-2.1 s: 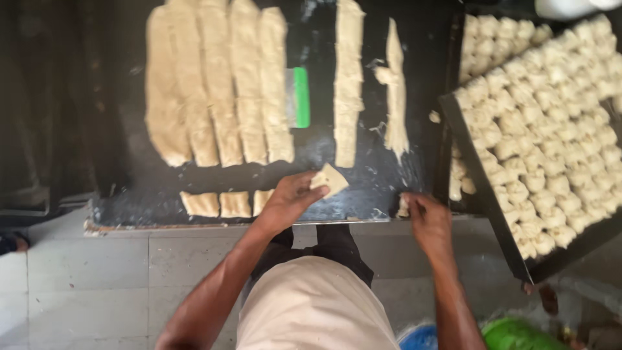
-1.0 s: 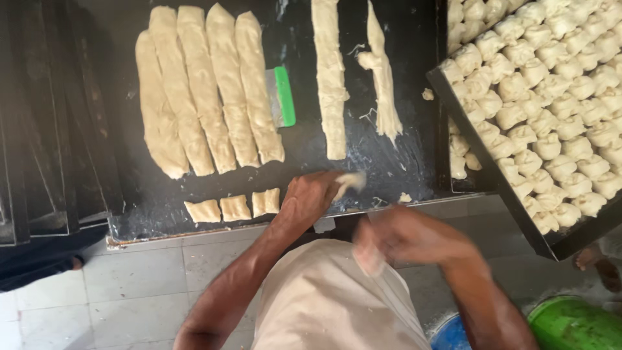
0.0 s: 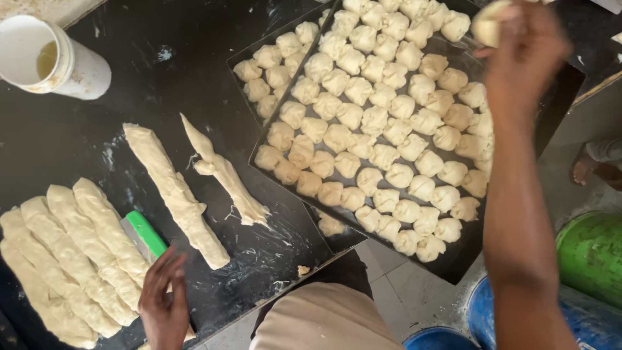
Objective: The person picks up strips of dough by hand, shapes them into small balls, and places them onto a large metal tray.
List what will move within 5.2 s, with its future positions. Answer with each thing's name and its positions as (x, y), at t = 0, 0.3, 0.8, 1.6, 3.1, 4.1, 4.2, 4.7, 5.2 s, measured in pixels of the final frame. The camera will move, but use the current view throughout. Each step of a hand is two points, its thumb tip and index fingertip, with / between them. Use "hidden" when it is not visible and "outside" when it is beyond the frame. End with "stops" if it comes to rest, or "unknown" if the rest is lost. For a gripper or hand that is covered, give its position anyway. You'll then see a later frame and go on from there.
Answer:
dough piece: (178, 334) (179, 334) (204, 307) (200, 336) (530, 95) hidden hidden hidden hidden
dough piece: outside outside outside outside hidden (179, 317) (211, 298) (219, 342) (204, 345)
left hand: (181, 276)/(184, 259) (186, 337)/(186, 323) (200, 318)/(200, 294) (206, 333)/(223, 313) (231, 241)/(237, 227) (179, 321)/(186, 297) (209, 304)/(218, 284) (230, 339)/(229, 300) (214, 349)/(211, 325)
right hand: (501, 27)/(502, 11) (457, 112)/(457, 105) (251, 237)/(238, 226) outside (549, 84)/(522, 91) (263, 236)/(255, 228) (275, 259)/(264, 249) (229, 333)/(226, 316) (229, 327)/(220, 308)

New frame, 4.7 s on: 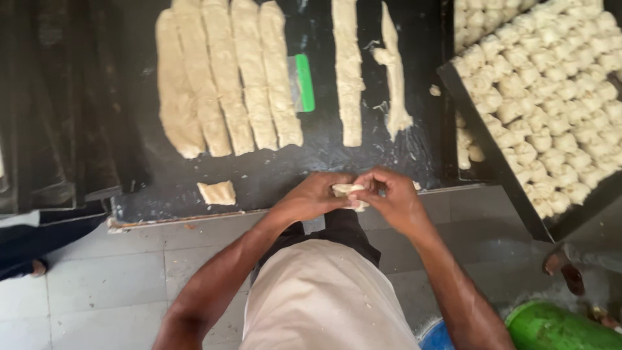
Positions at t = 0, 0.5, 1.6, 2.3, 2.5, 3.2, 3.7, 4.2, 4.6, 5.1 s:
dough piece: (350, 193) (360, 178) outside hidden hidden hidden hidden hidden hidden hidden
dough piece: (217, 192) (217, 192) hidden (233, 202) (243, 207) (365, 179) (373, 165) (409, 140) (504, 144) outside
left hand: (350, 200)/(356, 170) (360, 189)/(367, 168) (353, 100)/(357, 71) (231, 204)/(215, 199) (245, 206)/(235, 198) (356, 198)/(360, 160) (360, 187)/(373, 172) (396, 156)/(399, 139) (473, 155)/(478, 150) (456, 105)/(465, 94)
right hand: (354, 193)/(360, 177) (368, 183)/(367, 163) outside (414, 126)/(418, 111) (394, 126)/(395, 114) (371, 188)/(377, 158) (376, 188)/(383, 153) (421, 145)/(419, 118) (495, 160)/(500, 144) outside

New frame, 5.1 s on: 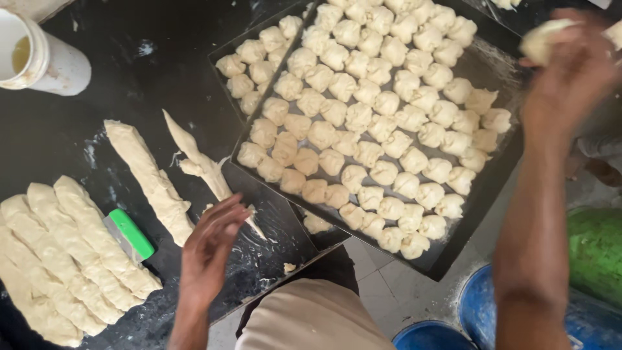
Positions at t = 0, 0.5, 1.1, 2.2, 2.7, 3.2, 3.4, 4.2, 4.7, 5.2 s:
long dough strip: (151, 183) (151, 183) (182, 219) (183, 320) (194, 313) (171, 332) (162, 341) outside outside (177, 330)
green-handled dough scraper: (128, 235) (128, 235) (128, 235) (128, 235) (128, 235) (128, 235) (128, 235) (115, 307) (92, 346) (154, 297)
left hand: (232, 230)/(238, 212) outside outside (252, 307)/(224, 278) (190, 329)/(169, 319) outside outside outside outside outside
right hand: (570, 51)/(562, 40) (286, 163)/(290, 140) (132, 194)/(136, 176) (274, 279)/(258, 267) (221, 340)/(226, 275) outside outside (92, 320)/(78, 292) outside (140, 315)/(130, 306)

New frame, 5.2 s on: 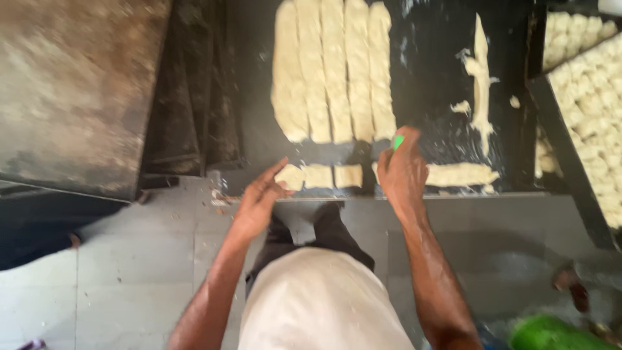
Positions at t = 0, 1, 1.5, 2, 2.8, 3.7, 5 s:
green-handled dough scraper: (397, 145) (510, 154) (405, 72) stops
dough piece: (348, 176) (350, 181) (390, 178) (437, 182) (424, 164) (587, 168) hidden
dough piece: hidden (493, 171) (493, 171) (493, 171) (493, 171) hidden (449, 125)
left hand: (284, 185)/(289, 164) (358, 185)/(351, 164) (402, 179)/(396, 164) (437, 180)/(437, 158) (423, 174)/(436, 156) (583, 176)/(605, 163) (435, 121)/(429, 120)
right hand: (382, 150)/(395, 135) (501, 149)/(522, 133) (497, 121)/(490, 110) (463, 188)/(467, 175) (439, 172)/(435, 158) (609, 168)/(608, 158) (467, 171)/(477, 166)

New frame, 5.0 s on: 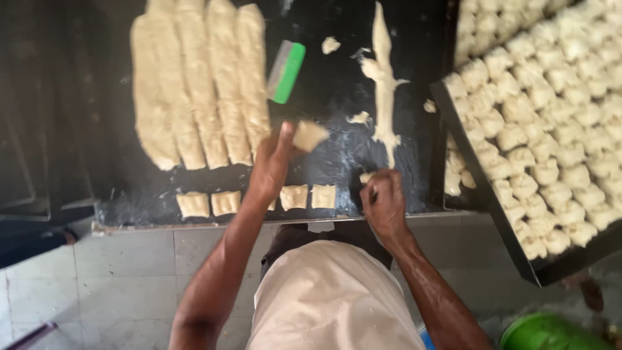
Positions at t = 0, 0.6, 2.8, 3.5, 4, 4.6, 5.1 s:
dough piece: (309, 136) (328, 135) hidden hidden hidden hidden hidden
dough piece: (324, 196) (324, 196) (324, 196) (297, 171) (303, 183) (327, 169) (414, 182)
left hand: (301, 130)/(305, 125) (333, 138)/(330, 125) (324, 182)/(331, 168) (292, 174)/(293, 157) (297, 183)/(315, 169) (323, 179)/(327, 166) (418, 176)/(423, 178)
right hand: (360, 179)/(367, 174) (368, 185)/(361, 171) outside (343, 180)/(335, 165) (302, 210)/(294, 191) (359, 249)/(349, 244) (421, 210)/(429, 197)

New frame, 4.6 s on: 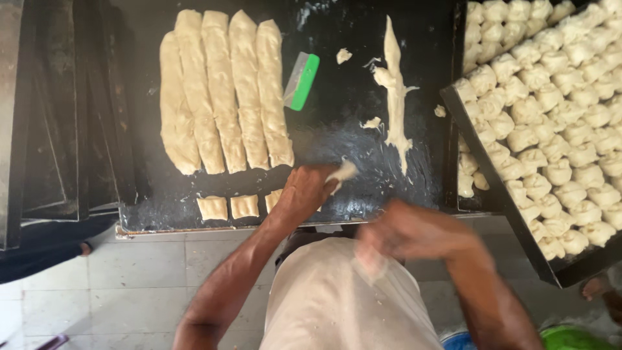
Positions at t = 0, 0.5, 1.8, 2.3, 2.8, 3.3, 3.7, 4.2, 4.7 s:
dough piece: (341, 174) (436, 185) hidden hidden hidden hidden hidden hidden hidden
dough piece: (307, 204) (307, 204) (306, 174) (333, 190) (315, 207) (340, 214) (397, 201) outside hidden
left hand: (337, 183)/(342, 171) (431, 180)/(436, 183) (307, 180)/(309, 170) (331, 196)/(331, 180) (313, 204)/(330, 189) (334, 200)/(339, 186) (393, 207)/(401, 195) (445, 171)/(461, 158) (291, 217)/(297, 203)
right hand: (377, 248)/(367, 243) (436, 213)/(445, 199) (402, 149)/(403, 143) (382, 210)/(377, 200) (321, 226)/(311, 207) (353, 238)/(344, 225) (404, 207)/(406, 188) outside outside

